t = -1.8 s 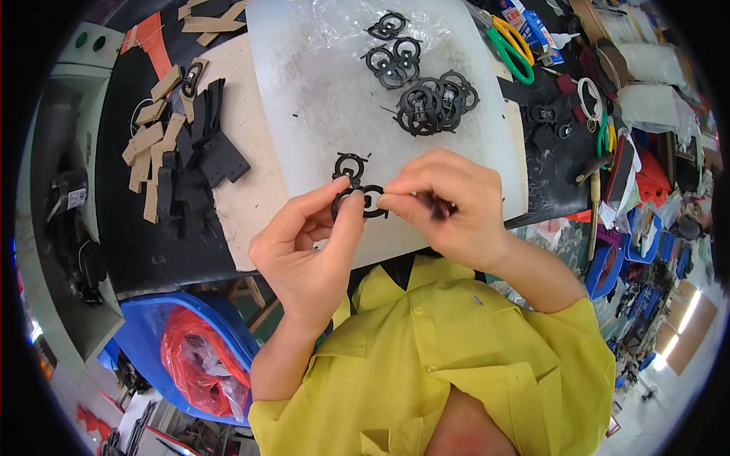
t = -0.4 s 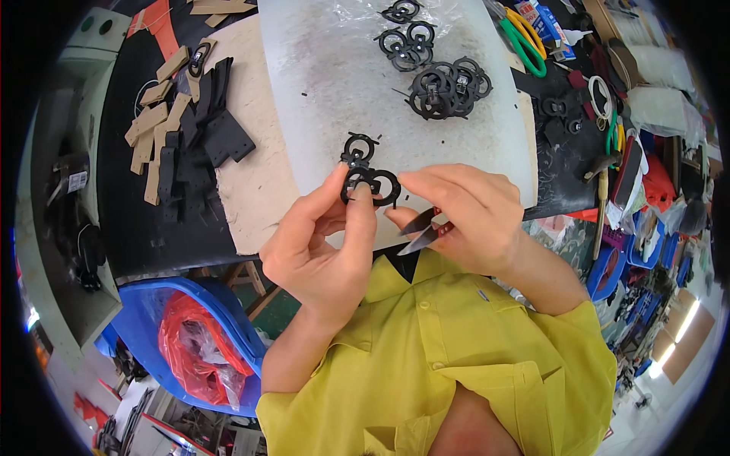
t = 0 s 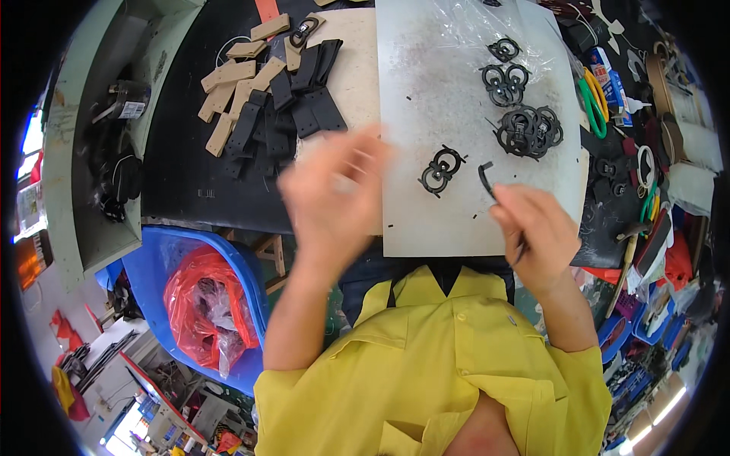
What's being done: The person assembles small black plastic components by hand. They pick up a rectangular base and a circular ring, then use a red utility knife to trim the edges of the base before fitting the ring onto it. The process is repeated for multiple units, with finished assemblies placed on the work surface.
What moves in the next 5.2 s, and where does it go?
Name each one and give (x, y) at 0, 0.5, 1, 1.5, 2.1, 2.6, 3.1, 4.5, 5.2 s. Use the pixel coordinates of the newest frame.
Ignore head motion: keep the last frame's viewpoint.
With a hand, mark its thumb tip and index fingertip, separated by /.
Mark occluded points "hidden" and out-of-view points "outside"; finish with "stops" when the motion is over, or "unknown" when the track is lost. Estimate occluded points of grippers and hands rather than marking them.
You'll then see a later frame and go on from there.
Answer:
red-handled thread snips: (521, 246) (553, 213) (528, 236) (505, 238) (519, 247) (537, 230) (523, 252) (536, 236) (508, 238)
black double-ring buckle: (490, 185) (501, 207) (467, 222) (436, 218) (448, 226) (468, 235) (469, 240) hidden hidden
black rectangular base: (326, 113) (324, 138) (316, 138) (401, 126) (454, 189) (472, 213) (462, 228) (459, 245) (445, 250)
left hand: (375, 148)/(371, 129) (309, 131)/(304, 110) (294, 142)/(291, 134) (377, 139)/(380, 143) (413, 185)/(427, 173) (444, 224)/(448, 193) (445, 229)/(454, 213) (451, 240)/(455, 221) (451, 235)/(447, 226)
right hand: (493, 214)/(496, 193) (513, 203)/(511, 193) (478, 235)/(479, 220) (453, 234)/(454, 217) (476, 231)/(470, 216) (478, 239)/(488, 223) (473, 246)/(487, 230) (493, 226)/(496, 212) (507, 245)/(513, 218)

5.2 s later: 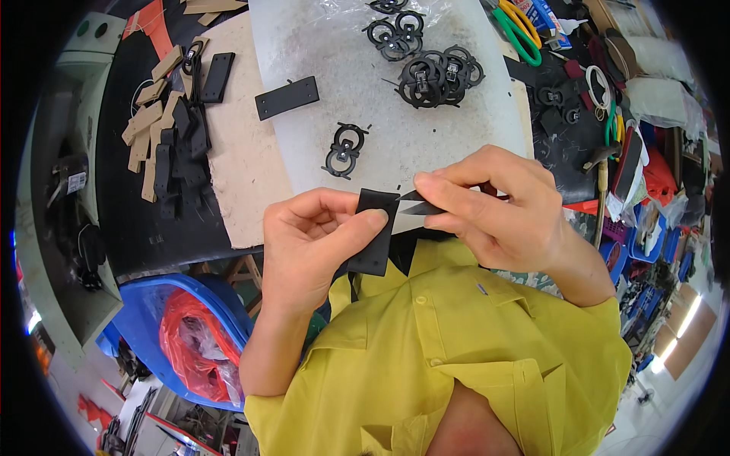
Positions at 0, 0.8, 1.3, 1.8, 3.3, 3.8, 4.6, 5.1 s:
red-handled thread snips: (431, 203) (415, 215) (435, 205) (437, 186) (400, 200) (454, 144) (492, 130) (565, 118)
black double-ring buckle: hidden hidden hidden hidden (393, 151) (414, 191) (457, 157) (515, 113)
black rectangular base: (372, 233) (360, 203) (387, 187) (395, 204) (396, 170) (412, 188) (455, 152) (514, 112)
left hand: (371, 216)/(366, 206) (361, 189)/(353, 184) (378, 189)/(371, 189) (361, 203)/(359, 172) (360, 191)/(361, 159) (367, 213)/(387, 194) (407, 148)/(389, 126) (369, 105)/(370, 68)
right hand: (436, 211)/(426, 179) (425, 222)/(411, 202) (421, 218)/(413, 202) (423, 187)/(417, 160) (422, 215)/(416, 197) (438, 159)/(418, 174) (486, 133)/(477, 145) (528, 94)/(529, 78)

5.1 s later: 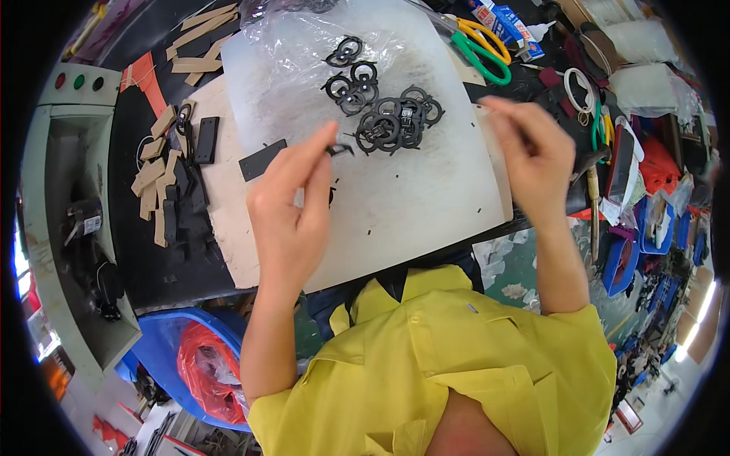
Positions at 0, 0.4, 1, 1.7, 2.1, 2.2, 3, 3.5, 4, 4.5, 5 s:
red-handled thread snips: (527, 141) (413, 227) (405, 234) (390, 278) (405, 280) (437, 239) (415, 229) (421, 262) (421, 240) (410, 227) (409, 298)
black double-ring buckle: (471, 148) (510, 113) stops
black rectangular base: (470, 148) (510, 115) stops
black rectangular base: (262, 160) (262, 160) (262, 160) (262, 160) (262, 160) (262, 160) (339, 234) (356, 252) (362, 249) (349, 236) (349, 248)
black double-ring buckle: (338, 149) (336, 223) (340, 242) (331, 241) (345, 225) (366, 200) (344, 259) (359, 268) (363, 261) (351, 241) hidden
left hand: (330, 164)/(328, 129) (336, 217)/(327, 203) (351, 239)/(348, 211) (321, 230)/(308, 228) (318, 224)/(315, 205) (266, 185)/(255, 169) (307, 259)/(308, 235) (329, 257)/(336, 242) (339, 255)/(347, 245) (349, 253)/(330, 208) (327, 236)/(330, 220)
right hand: (486, 124)/(486, 107) (369, 222)/(363, 207) (377, 218)/(362, 198) (367, 252)/(357, 234) (381, 240)/(359, 226) (389, 220)/(376, 204) (366, 257)/(358, 243) (371, 269)/(369, 254) (369, 265)/(379, 238) (363, 259)/(376, 246) (377, 253)/(372, 251)

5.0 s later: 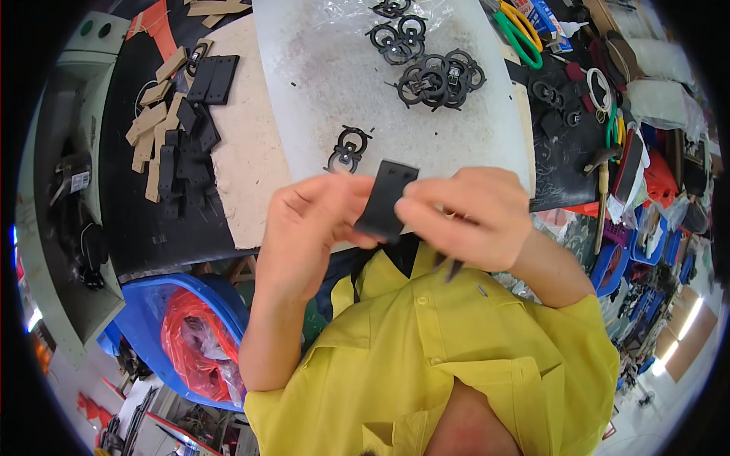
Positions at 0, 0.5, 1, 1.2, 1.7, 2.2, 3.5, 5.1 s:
red-handled thread snips: (451, 260) (457, 182) (422, 208) (420, 214) (428, 213) (399, 231) (445, 196) (409, 191)
black rectangular base: (386, 201) (391, 227) (373, 235) (379, 242) (382, 234) (383, 201) (368, 183) (409, 167)
left hand: (361, 186)/(362, 170) (382, 215)/(382, 200) (380, 221)/(376, 213) (386, 229)/(382, 219) (391, 227)/(383, 221) (381, 198)/(377, 188) (344, 185)/(352, 173) (366, 180)/(375, 152)
right hand: (415, 210)/(416, 204) (409, 189)/(410, 191) (439, 211)/(421, 197) (444, 213)/(426, 203) (443, 220)/(432, 208) (426, 235)/(420, 227) (439, 211)/(429, 170) (420, 201)/(429, 192)

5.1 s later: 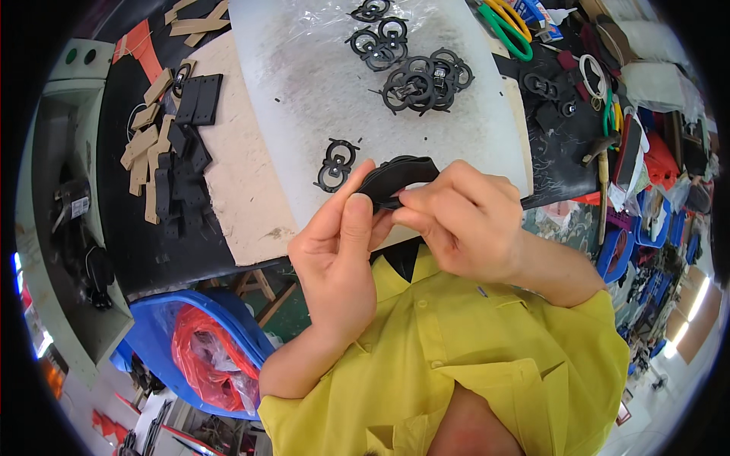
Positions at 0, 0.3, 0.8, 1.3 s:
red-handled thread snips: (399, 202) (450, 197) (453, 172) (469, 139)
left hand: (353, 195)/(362, 164) (366, 204)/(352, 168) (369, 201)/(358, 174) (330, 188)/(328, 160)
right hand: (411, 211)/(419, 202) (405, 205)/(417, 193) (412, 183)/(411, 168) (434, 153)/(417, 153)

